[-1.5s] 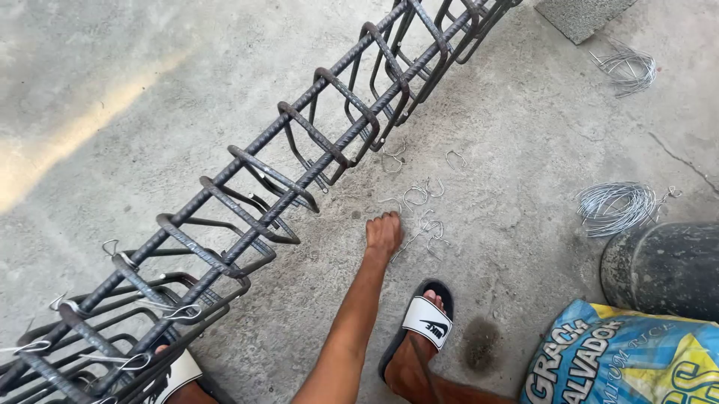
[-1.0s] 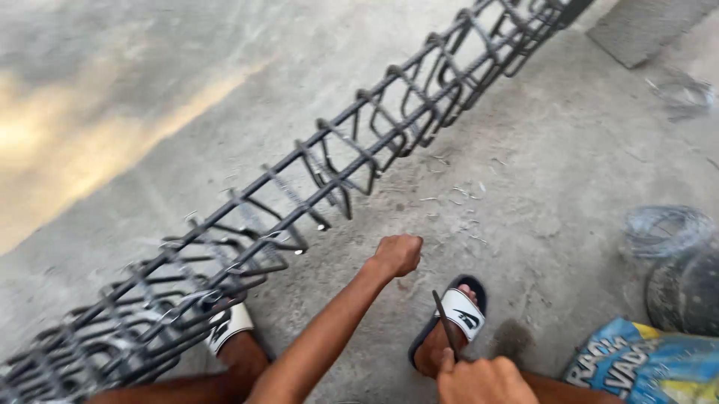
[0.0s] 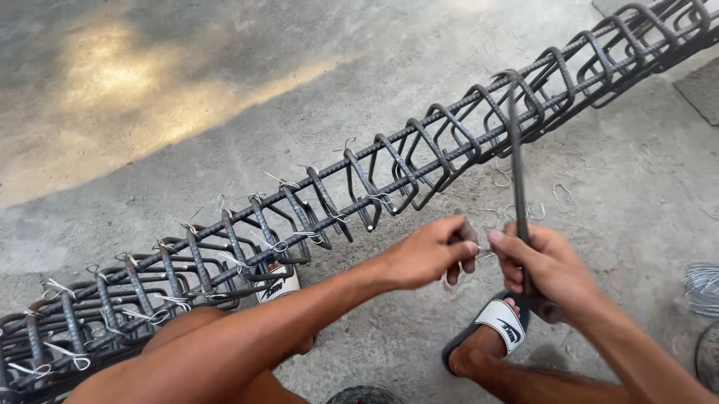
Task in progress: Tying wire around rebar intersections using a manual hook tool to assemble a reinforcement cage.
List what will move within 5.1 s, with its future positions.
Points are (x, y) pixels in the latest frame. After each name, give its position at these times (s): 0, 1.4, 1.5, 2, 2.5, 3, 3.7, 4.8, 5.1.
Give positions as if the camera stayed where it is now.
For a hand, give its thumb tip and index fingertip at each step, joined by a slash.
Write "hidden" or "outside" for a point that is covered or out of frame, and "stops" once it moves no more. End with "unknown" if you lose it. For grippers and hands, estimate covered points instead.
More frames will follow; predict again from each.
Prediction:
metal rebar tying hook: (520, 202) (467, 214) (484, 205) (486, 218) (484, 225) (491, 216) (488, 250) (484, 264) (486, 260)
short piece of tie wire: (483, 249) (465, 243) (477, 240) (480, 243) (484, 265) (475, 255) (474, 278) (475, 292) (477, 290)
left hand: (472, 244)/(470, 253) (460, 242)/(439, 269) (466, 231)/(449, 263) (471, 235)/(464, 265) (471, 261)/(446, 284) (460, 247)/(458, 280) (463, 269)/(451, 302) (463, 278)/(443, 309) (455, 280)/(441, 309)
right hand: (495, 239)/(509, 257) (472, 244)/(492, 275) (491, 236)/(502, 269) (499, 234)/(503, 275) (494, 270)/(513, 294) (490, 253)/(502, 279) (496, 284)/(518, 310) (501, 296)/(525, 320) (503, 290)/(524, 313)

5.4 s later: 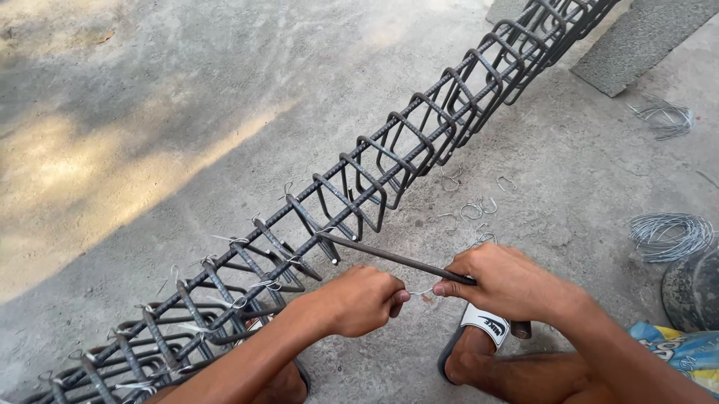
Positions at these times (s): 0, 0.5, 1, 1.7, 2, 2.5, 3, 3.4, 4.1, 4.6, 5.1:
metal rebar tying hook: (420, 266) (420, 232) (387, 178) (342, 167) (339, 161) (338, 160) (338, 143) (335, 136) (355, 138) (432, 174) (437, 218)
short piece of tie wire: (420, 293) (416, 257) (374, 201) (337, 188) (334, 181) (329, 180) (333, 174) (339, 185) (342, 166) (338, 161) (325, 149)
left hand: (401, 297)/(382, 319) (393, 255)/(391, 268) (316, 183)/(316, 176) (302, 171)/(298, 182) (309, 179)/(309, 185) (309, 188)/(311, 194) (320, 172)/(303, 170) (329, 187)/(315, 181) (344, 167)/(309, 179) (342, 166)/(310, 178) (332, 160)/(314, 168)
right hand: (440, 290)/(473, 298) (438, 262)/(451, 274) (400, 208)/(411, 218) (356, 187)/(369, 191) (352, 184)/(363, 190) (345, 182)/(342, 179) (343, 172)/(339, 168) (340, 164)/(335, 162) (349, 163)/(355, 164) (440, 194)/(450, 200) (453, 227)/(462, 241)

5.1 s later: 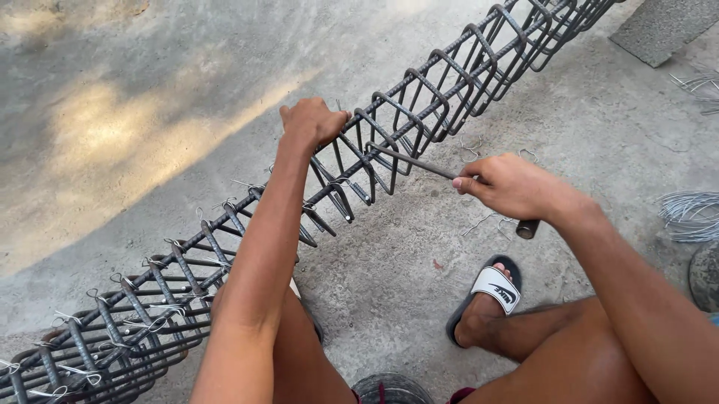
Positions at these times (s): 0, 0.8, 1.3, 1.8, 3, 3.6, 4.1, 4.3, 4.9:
metal rebar tying hook: (445, 174) (394, 158) (399, 155) (404, 153) (404, 168) (395, 178) (388, 192) (388, 195) (393, 191)
short piece of tie wire: (342, 109) (336, 114) (338, 121) (341, 118) (362, 122) hidden hidden hidden hidden
left hand: (347, 120)/(331, 128) (340, 110)/(330, 132) (342, 109)/(331, 134) (348, 110)/(332, 131) (362, 114)/(338, 120) (363, 120)/(341, 118) (362, 115)/(347, 127) (361, 116)/(347, 129) (349, 123)/(347, 132)
right hand: (460, 183)/(469, 199) (411, 166)/(414, 166) (420, 167)/(418, 167) (422, 162)/(420, 164) (413, 181)/(420, 178) (438, 240)/(400, 177) (426, 245)/(391, 195) (429, 252)/(391, 198) (420, 258)/(400, 190)

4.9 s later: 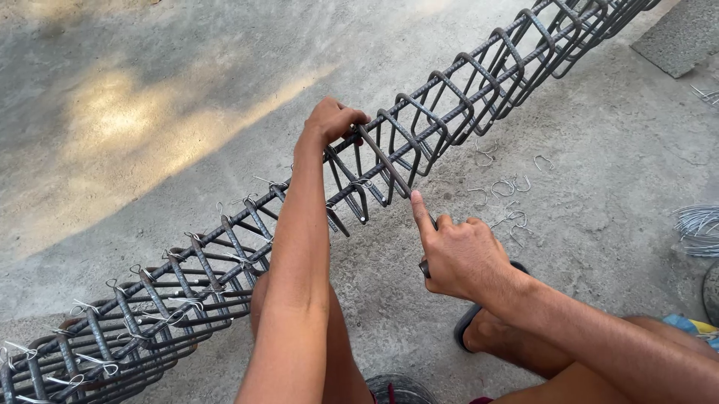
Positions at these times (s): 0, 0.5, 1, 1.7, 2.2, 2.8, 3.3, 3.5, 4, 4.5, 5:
metal rebar tying hook: (410, 193) (413, 188) (417, 182) (430, 153) (424, 169) (399, 146) (396, 141) (411, 115) (439, 146) (426, 157) (417, 165)
short piece of tie wire: hidden (357, 129) (354, 129) (356, 119) (354, 119) (348, 117) (349, 119) (349, 120) (349, 119) (342, 118) (346, 125)
left hand: (365, 123)/(363, 131) (362, 122)/(360, 124) (356, 124)/(359, 118) (341, 126)/(355, 112) (352, 129)/(354, 111) (347, 129)/(347, 112) (349, 130)/(347, 106) (351, 128)/(347, 105) (352, 126)/(346, 112) (349, 131)/(345, 117) (346, 115)/(347, 118)
right hand: (435, 261)/(417, 192) (446, 253)/(426, 192) (452, 238)/(429, 190) (453, 208)/(442, 152) (457, 229)/(440, 170) (426, 169)/(398, 145) (419, 157)/(397, 139) (432, 149)/(410, 115) (478, 188)/(451, 148) (471, 210)/(439, 161) (465, 221)/(429, 173)

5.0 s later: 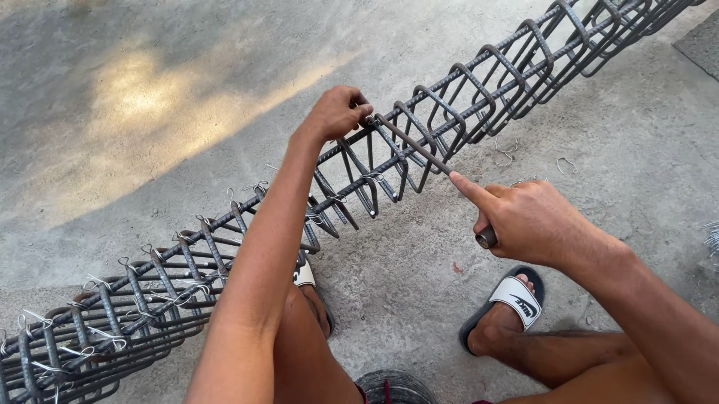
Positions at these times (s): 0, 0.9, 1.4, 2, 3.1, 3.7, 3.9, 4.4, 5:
metal rebar tying hook: (443, 167) (439, 189) (452, 180) (462, 165) (466, 167) (451, 180) (450, 182) (448, 143) (412, 165)
left hand: (371, 109)/(371, 112) (387, 111)/(376, 127) (382, 115)/(377, 130) (377, 115)/(373, 135) (384, 109)/(371, 120) (374, 107)/(372, 116) (366, 107)/(370, 116) (377, 99)/(372, 114) (380, 150)/(359, 122)
right hand: (490, 229)/(456, 176) (455, 270)/(457, 189) (486, 245)/(480, 192) (494, 223)/(485, 177) (509, 218)/(489, 174) (481, 242)/(467, 194) (478, 242)/(462, 194) (476, 205)/(464, 165) (418, 218)/(424, 183)

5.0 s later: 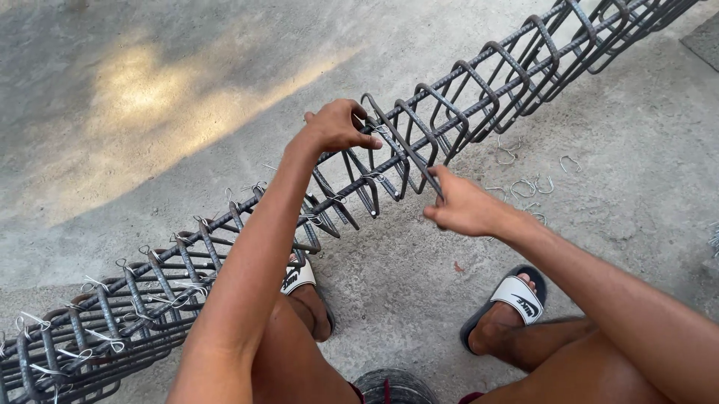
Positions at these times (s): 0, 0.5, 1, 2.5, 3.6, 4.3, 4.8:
metal rebar tying hook: (418, 162) (421, 144) (450, 123) (450, 124) (423, 144) (425, 145) (436, 135)
left hand: (385, 146)/(364, 118) (386, 145)/(364, 119) (389, 148)/(363, 122) (414, 159)/(363, 120) stops
right hand: (424, 216)/(429, 180) (427, 200)/(433, 167) (451, 177)/(460, 141) (459, 170)/(462, 141) (440, 190)/(437, 157) (446, 189)/(441, 160) (453, 180)/(449, 148)

